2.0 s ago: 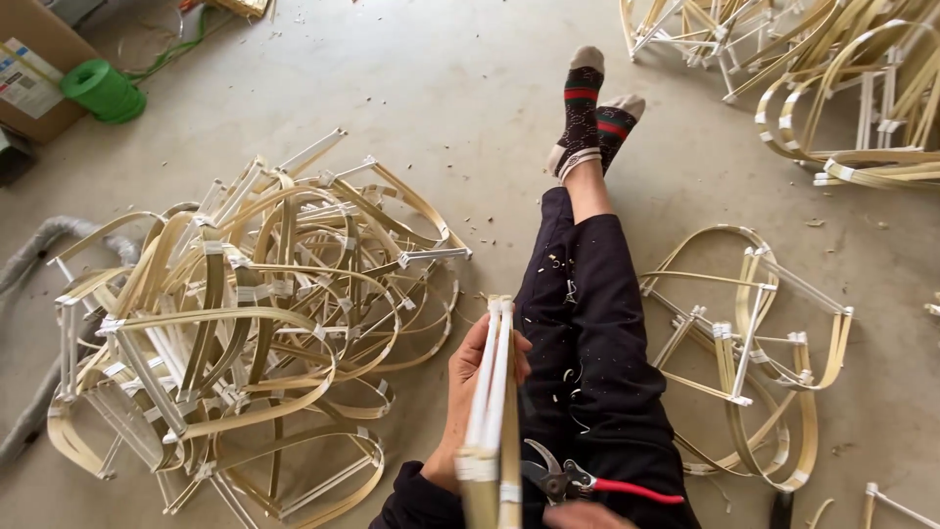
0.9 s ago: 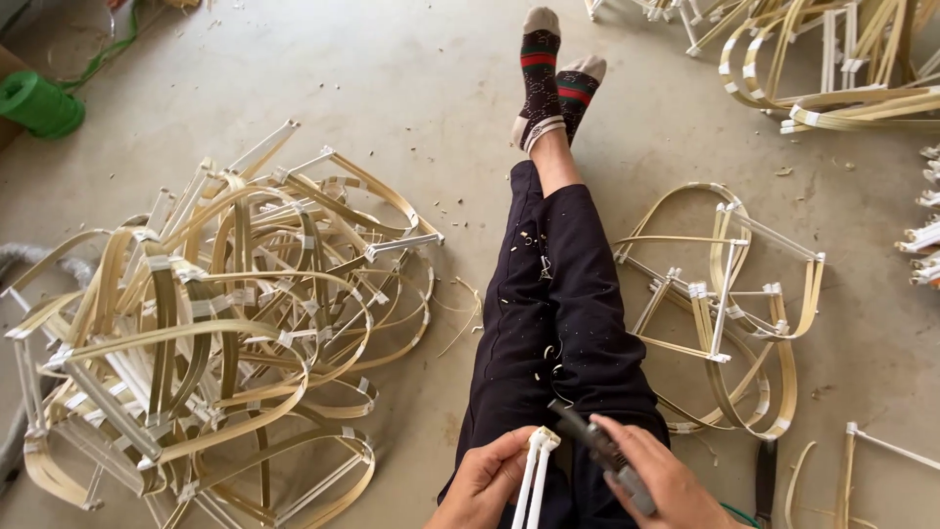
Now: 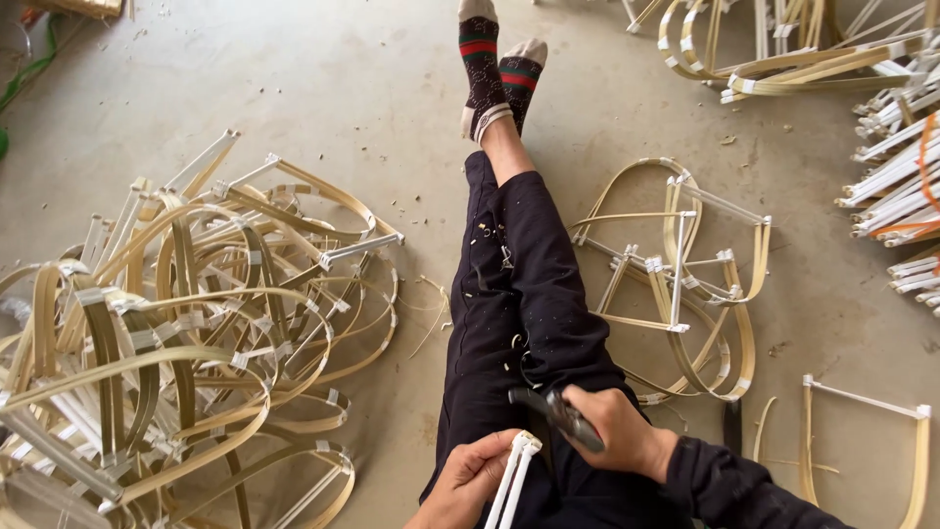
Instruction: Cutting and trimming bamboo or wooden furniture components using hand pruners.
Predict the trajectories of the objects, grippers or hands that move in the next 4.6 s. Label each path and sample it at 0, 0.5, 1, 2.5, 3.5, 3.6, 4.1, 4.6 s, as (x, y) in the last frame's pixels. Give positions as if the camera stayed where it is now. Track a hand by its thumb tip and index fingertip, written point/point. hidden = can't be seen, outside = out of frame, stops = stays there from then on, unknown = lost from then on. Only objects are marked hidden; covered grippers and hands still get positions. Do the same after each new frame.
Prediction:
red-handled pruning shears: (566, 419) (560, 391) (556, 371) (571, 445) (573, 458) (573, 458) (565, 414) (548, 451)
U-shaped bamboo frame with white crossbar: (511, 482) hidden hidden (522, 480) (521, 488) (525, 492) (487, 466) hidden

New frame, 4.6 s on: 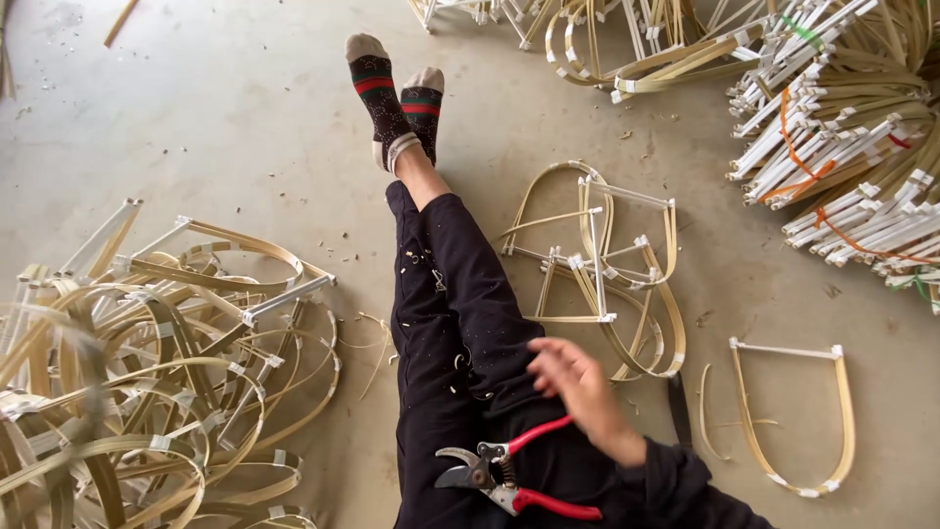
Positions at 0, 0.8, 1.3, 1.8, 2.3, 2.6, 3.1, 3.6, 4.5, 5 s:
red-handled pruning shears: (502, 476) (502, 476) (502, 476) (502, 476) (502, 476) (502, 476) (500, 473) (505, 496) (520, 391) (492, 429)
U-shaped bamboo frame with white crossbar: (558, 267) (472, 398) (424, 516) outside outside outside outside outside (380, 503) (454, 521)
left hand: (113, 503)/(145, 490) (319, 420)/(353, 391) (456, 475)/(473, 448) outside outside outside/(512, 521) (435, 510)/(450, 483) (450, 511)/(464, 479) (266, 497)/(258, 447) (470, 488)/(467, 443)
right hand: (546, 362)/(533, 348) (566, 371)/(539, 377) (494, 500)/(479, 495) outside outside (517, 527)/outside (535, 502)/(484, 427) (540, 513)/(489, 452) (495, 438)/(482, 411) (473, 482)/(463, 454)

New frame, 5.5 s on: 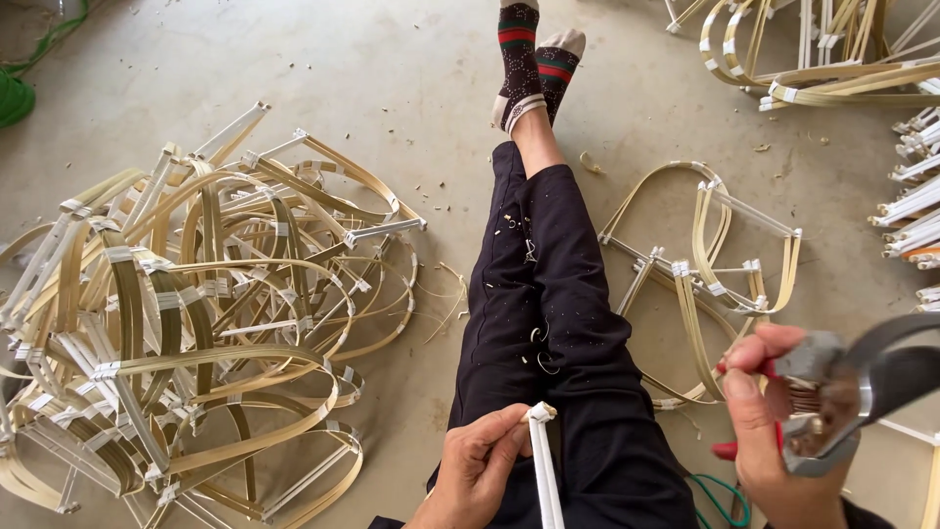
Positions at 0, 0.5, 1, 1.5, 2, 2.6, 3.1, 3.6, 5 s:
red-handled pruning shears: (815, 400) (613, 436) (591, 468) (591, 482) (589, 482) (587, 480) (546, 468) (549, 460) (549, 460)
U-shaped bamboo frame with white crossbar: (545, 470) (548, 472) (546, 477) (543, 483) (552, 491) (550, 493) (290, 414) hidden (116, 352)
U-shaped bamboo frame with white crossbar: (720, 326) (720, 326) (720, 326) (720, 326) (720, 326) (720, 326) (720, 326) (730, 283) (471, 419)
left hand: (524, 429)/(541, 412) (529, 441)/(541, 418) (529, 451)/(547, 432) (526, 460)/(544, 446) (531, 466)/(549, 448) (530, 465)/(551, 451) (309, 423)/(313, 403) (274, 376)/(276, 349) (463, 342)/(476, 312)
right hand: (735, 379)/(757, 338) (619, 451)/(612, 386) (620, 507)/(587, 414) (595, 517)/(585, 427) (603, 497)/(583, 429) (595, 483)/(580, 436) (561, 494)/(558, 406) (723, 344)/(732, 339) outside/(421, 527)

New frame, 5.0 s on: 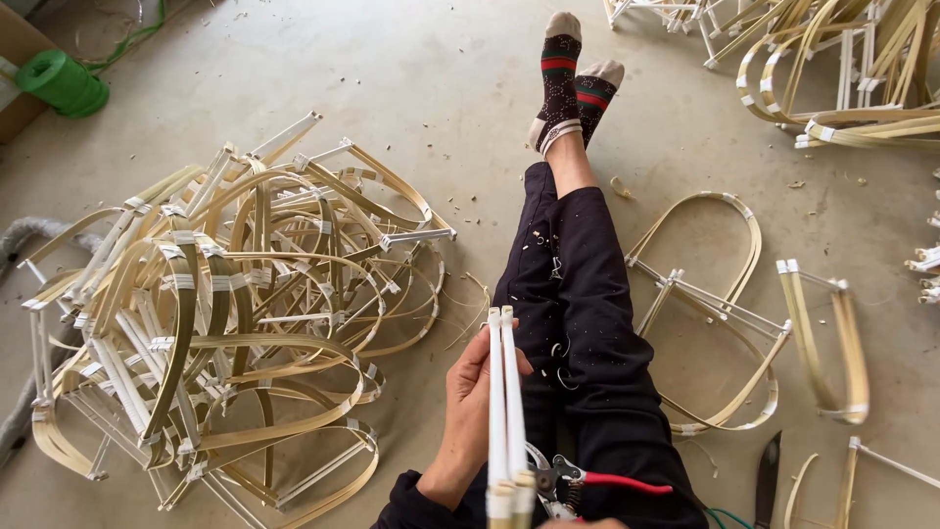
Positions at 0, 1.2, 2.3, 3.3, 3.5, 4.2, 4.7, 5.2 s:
dark-bladed knife: (767, 482) (776, 502) (576, 504) (618, 520) outside outside (654, 494) (632, 483)
U-shaped bamboo frame with white crossbar: (507, 426) (565, 400) (640, 450) (639, 496) (680, 473) (625, 501) (615, 483) (591, 414)
left hand: (502, 350)/(515, 322) (521, 488)/(523, 461) (548, 478)/(570, 465) (515, 527)/(541, 526) (547, 506)/(572, 502) outside (492, 528)/(516, 522) (515, 503)/(507, 504)
right hand: outside (771, 474)/(809, 457) (587, 524)/(564, 472) outside/(598, 501) outside/(571, 504) outside/(603, 511) (632, 496)/(627, 466) (615, 474)/(601, 476)

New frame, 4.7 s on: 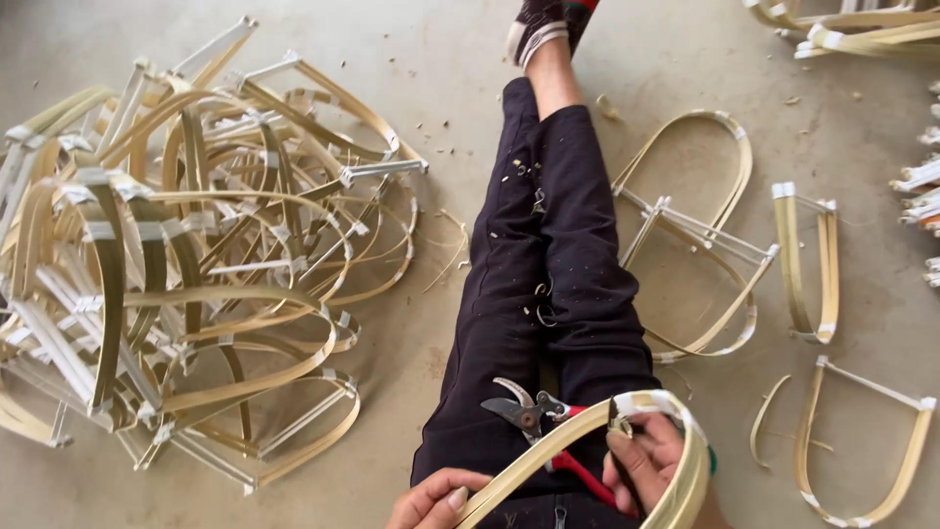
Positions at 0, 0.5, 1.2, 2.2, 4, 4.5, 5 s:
dark-bladed knife: (623, 456) (592, 446) (599, 424) (695, 412) (690, 418) stops
U-shaped bamboo frame with white crossbar: (587, 456) (560, 387) (589, 397) hidden (44, 315) stops
U-shaped bamboo frame with white crossbar: (808, 262) (808, 262) (808, 262) (808, 262) (529, 373) (541, 380) (503, 382)
left hand: (461, 492)/(486, 484) (484, 468)/(476, 467) (515, 488)/(520, 493) (210, 334)/(225, 303) (453, 331)/(479, 300) (466, 344)/(495, 325) (472, 354)/(497, 337)
right hand: (601, 455)/(596, 425) (586, 437)/(571, 438) (591, 408)/(563, 377) (712, 393)/(713, 380) unknown

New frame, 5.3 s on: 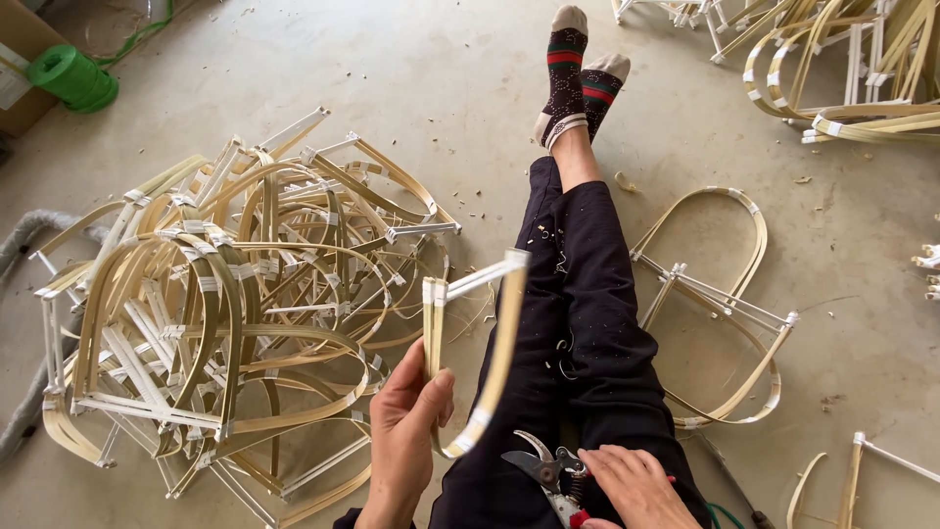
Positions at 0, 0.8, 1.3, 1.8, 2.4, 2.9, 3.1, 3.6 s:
red-handled pruning shears: (566, 479) (661, 394) (605, 401) (765, 390) (622, 458) (616, 466) (606, 453) (638, 378)
U-shaped bamboo frame with white crossbar: (473, 353) (557, 378) (550, 448) (569, 455) (557, 476) (552, 492) (545, 483) (531, 400)
left hand: (447, 377)/(438, 335) (508, 474)/(509, 423) (578, 418)/(585, 392) (566, 423)/(588, 412) (565, 447)/(587, 431) (562, 460)/(584, 448) (558, 457)/(581, 444) (455, 415)/(454, 364)
right hand: (582, 521)/(584, 447) (638, 430)/(630, 377) (563, 440)/(564, 376) (689, 397)/(694, 346) (628, 486)/(618, 404) (614, 475)/(607, 433) (610, 458)/(611, 439) (601, 415)/(591, 378)

